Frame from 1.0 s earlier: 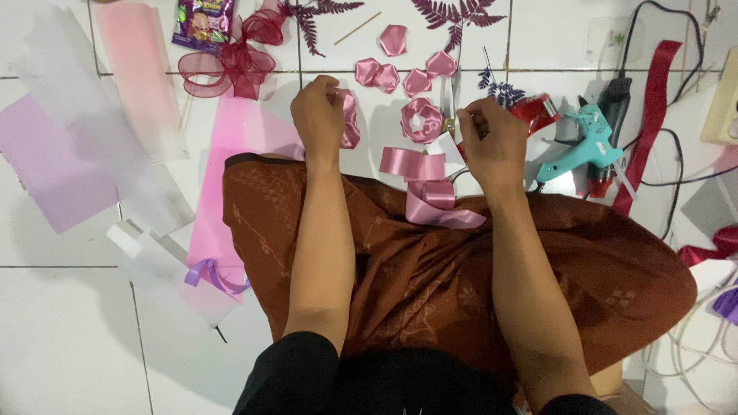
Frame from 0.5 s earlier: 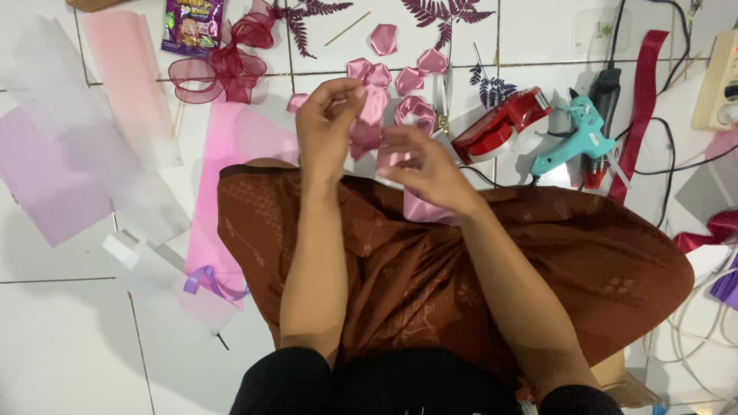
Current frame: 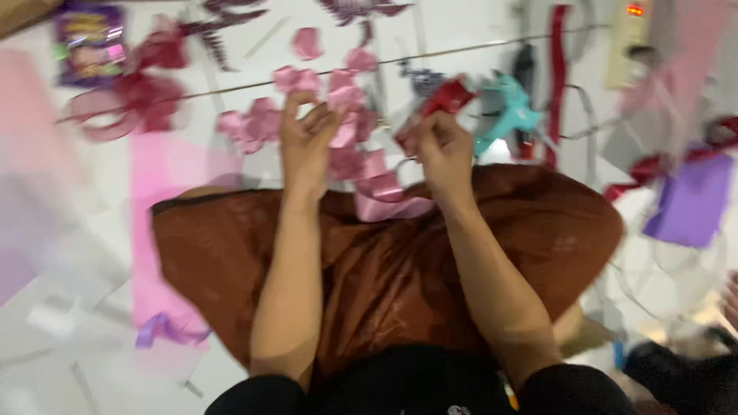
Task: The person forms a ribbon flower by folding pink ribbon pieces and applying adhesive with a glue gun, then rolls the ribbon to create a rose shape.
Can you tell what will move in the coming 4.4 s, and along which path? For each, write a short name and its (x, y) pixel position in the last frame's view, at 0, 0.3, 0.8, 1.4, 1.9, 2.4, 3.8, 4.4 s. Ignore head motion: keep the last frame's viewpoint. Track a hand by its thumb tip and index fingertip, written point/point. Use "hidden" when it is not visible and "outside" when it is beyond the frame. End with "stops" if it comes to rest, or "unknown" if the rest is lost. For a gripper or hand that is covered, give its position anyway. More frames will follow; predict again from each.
turquoise glue gun: (511, 114) (498, 113) (522, 101) (449, 144) (445, 143) (519, 84) (496, 88) (496, 88)
pink satin ribbon flower piece: (344, 112) (361, 122) (349, 123) (360, 124) (358, 123) (356, 113) (371, 123) (371, 130)
left hand: (342, 109)/(318, 98) (362, 110)/(355, 100) (367, 131)/(355, 104) (379, 133)/(373, 107) (373, 133)/(367, 108) (351, 115)/(348, 87) (370, 126)/(359, 108) (360, 123)/(360, 100)
right hand: (417, 123)/(414, 136) (475, 127)/(488, 136) (478, 126)/(486, 94) (425, 153)/(426, 167) (426, 153)/(431, 171) (502, 90)/(492, 101) (393, 122)/(392, 117) (389, 129)/(383, 122)

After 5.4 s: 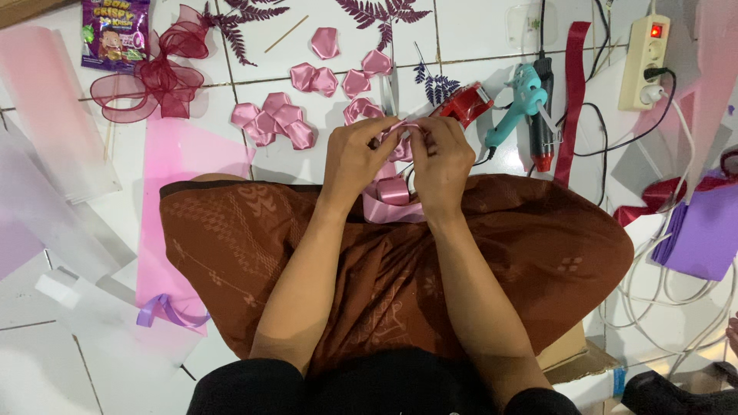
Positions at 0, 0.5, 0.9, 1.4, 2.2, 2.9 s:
pink satin ribbon flower piece: (400, 139) (398, 149) (398, 153) (400, 158) (418, 139) (419, 143)
left hand: (396, 130)/(401, 122) (395, 144)/(403, 135) (400, 151)/(403, 150) (398, 160)/(398, 153) (402, 141)/(409, 105) (414, 160)/(418, 103)
right hand: (412, 127)/(414, 125) (406, 135)/(409, 133) (406, 139)/(405, 140) (401, 154)/(406, 138) (423, 129)/(427, 127) (430, 137)/(428, 134)

